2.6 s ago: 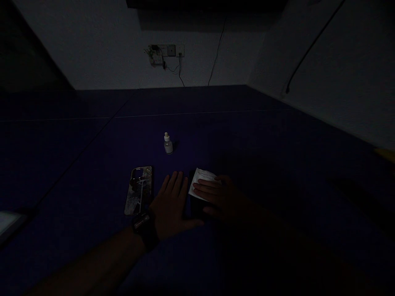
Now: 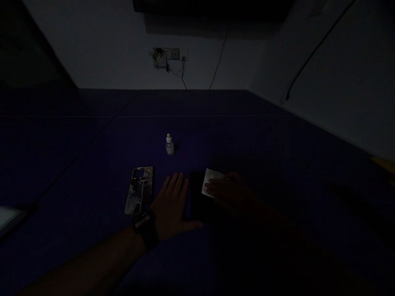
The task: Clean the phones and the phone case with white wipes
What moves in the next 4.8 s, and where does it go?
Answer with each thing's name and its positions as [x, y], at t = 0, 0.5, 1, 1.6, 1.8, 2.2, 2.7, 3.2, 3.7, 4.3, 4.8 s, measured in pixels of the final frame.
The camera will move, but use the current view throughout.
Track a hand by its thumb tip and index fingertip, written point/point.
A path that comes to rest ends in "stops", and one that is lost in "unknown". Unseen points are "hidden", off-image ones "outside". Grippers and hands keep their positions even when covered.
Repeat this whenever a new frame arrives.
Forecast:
white wipe: [213, 183] [212, 184] [213, 185] [208, 189] [207, 183] [202, 188] [202, 187] [204, 186] [207, 184] [210, 183] [207, 189]
right hand: [214, 200]/[203, 193] [213, 203]/[201, 195] [213, 203]/[203, 197] [212, 208]/[201, 201] [208, 203]/[198, 192] [206, 212]/[195, 197] [205, 209]/[194, 196] [206, 206]/[195, 194] [208, 204]/[199, 193] [210, 202]/[200, 194] [210, 209]/[198, 199]

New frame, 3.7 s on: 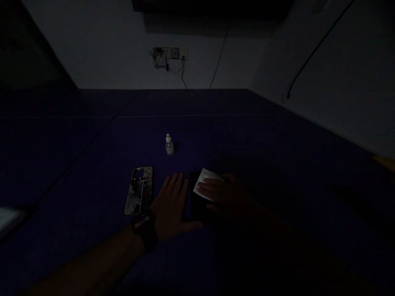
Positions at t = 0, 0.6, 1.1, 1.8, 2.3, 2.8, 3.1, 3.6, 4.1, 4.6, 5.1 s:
white wipe: [207, 184] [210, 184] [207, 189] [208, 182] [210, 183] [210, 186] [206, 186] [206, 181] [206, 187] [198, 189] [202, 183]
right hand: [208, 205]/[198, 193] [209, 202]/[199, 194] [209, 210]/[198, 199] [210, 202]/[199, 193] [210, 201]/[201, 195] [212, 205]/[200, 197] [209, 208]/[197, 197] [209, 201]/[197, 192] [210, 207]/[198, 200] [203, 212]/[191, 200] [204, 207]/[194, 195]

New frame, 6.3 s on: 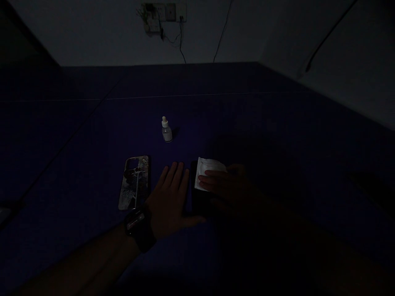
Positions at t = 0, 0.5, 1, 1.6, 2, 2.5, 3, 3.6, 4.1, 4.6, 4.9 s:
white wipe: [209, 174] [210, 184] [204, 193] [207, 185] [206, 188] [213, 188] [217, 185] [208, 192] [206, 194] [212, 181] [210, 187]
right hand: [212, 199]/[200, 187] [214, 212]/[201, 202] [214, 228]/[199, 212] [213, 216]/[200, 203] [213, 219]/[199, 205] [220, 215]/[209, 210] [222, 212]/[211, 208] [218, 223]/[206, 211] [217, 225]/[206, 214] [218, 208]/[206, 198] [218, 214]/[205, 202]

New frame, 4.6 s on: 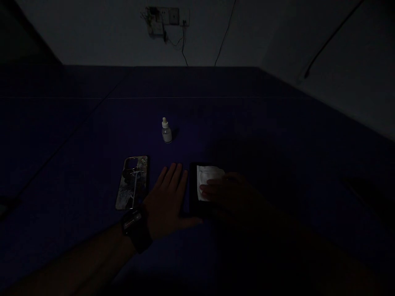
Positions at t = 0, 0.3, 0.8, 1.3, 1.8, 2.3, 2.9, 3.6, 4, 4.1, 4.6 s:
white wipe: [210, 183] [208, 189] [206, 183] [209, 177] [212, 176] [213, 176] [206, 181] [216, 172] [211, 168] [208, 178] [207, 163]
right hand: [216, 210]/[204, 199] [215, 216]/[203, 204] [210, 208]/[199, 197] [212, 203]/[201, 191] [214, 201]/[203, 190] [214, 198]/[204, 191] [211, 204]/[200, 193] [215, 194]/[204, 186] [211, 194]/[200, 183] [211, 201]/[200, 191] [207, 189]/[196, 175]

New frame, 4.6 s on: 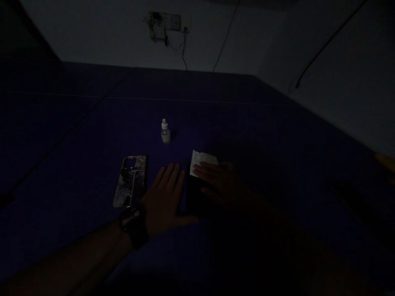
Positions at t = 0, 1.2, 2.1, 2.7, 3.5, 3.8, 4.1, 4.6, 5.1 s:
white wipe: [204, 164] [203, 179] [204, 179] [201, 164] [199, 166] [200, 167] [198, 180] [201, 173] [200, 177]
right hand: [203, 189]/[193, 175] [208, 202]/[195, 187] [209, 200]/[197, 189] [196, 190]/[190, 169] [198, 190]/[189, 174] [200, 191]/[190, 175] [200, 201]/[188, 185] [201, 203]/[191, 185] [202, 208]/[190, 191]

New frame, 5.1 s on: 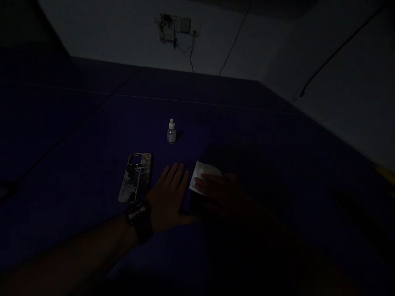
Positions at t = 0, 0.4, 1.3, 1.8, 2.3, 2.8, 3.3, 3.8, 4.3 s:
white wipe: [204, 178] [204, 178] [212, 191] [219, 184] [217, 177] [214, 175] [211, 175] [221, 165] [208, 177]
black phone: [201, 192] [201, 192] [201, 192] [201, 192] [201, 192] [201, 192] [197, 191] [192, 187] [187, 181]
patterned phone case: [136, 177] [136, 177] [136, 177] [136, 177] [136, 177] [129, 162] [130, 155] [124, 158] [124, 158]
left hand: [202, 221]/[189, 174] [202, 222]/[190, 174] [202, 222]/[190, 173] [195, 215]/[191, 171] [175, 204]/[179, 169] [170, 186]/[176, 152] [186, 199]/[203, 157] [187, 203]/[183, 169] [182, 198]/[177, 167]
right hand: [205, 208]/[193, 191] [205, 209]/[194, 189] [214, 212]/[202, 201] [217, 193]/[210, 190] [213, 194]/[203, 181] [212, 192]/[201, 181] [213, 192]/[200, 185] [231, 173]/[218, 164] [210, 194]/[200, 181]

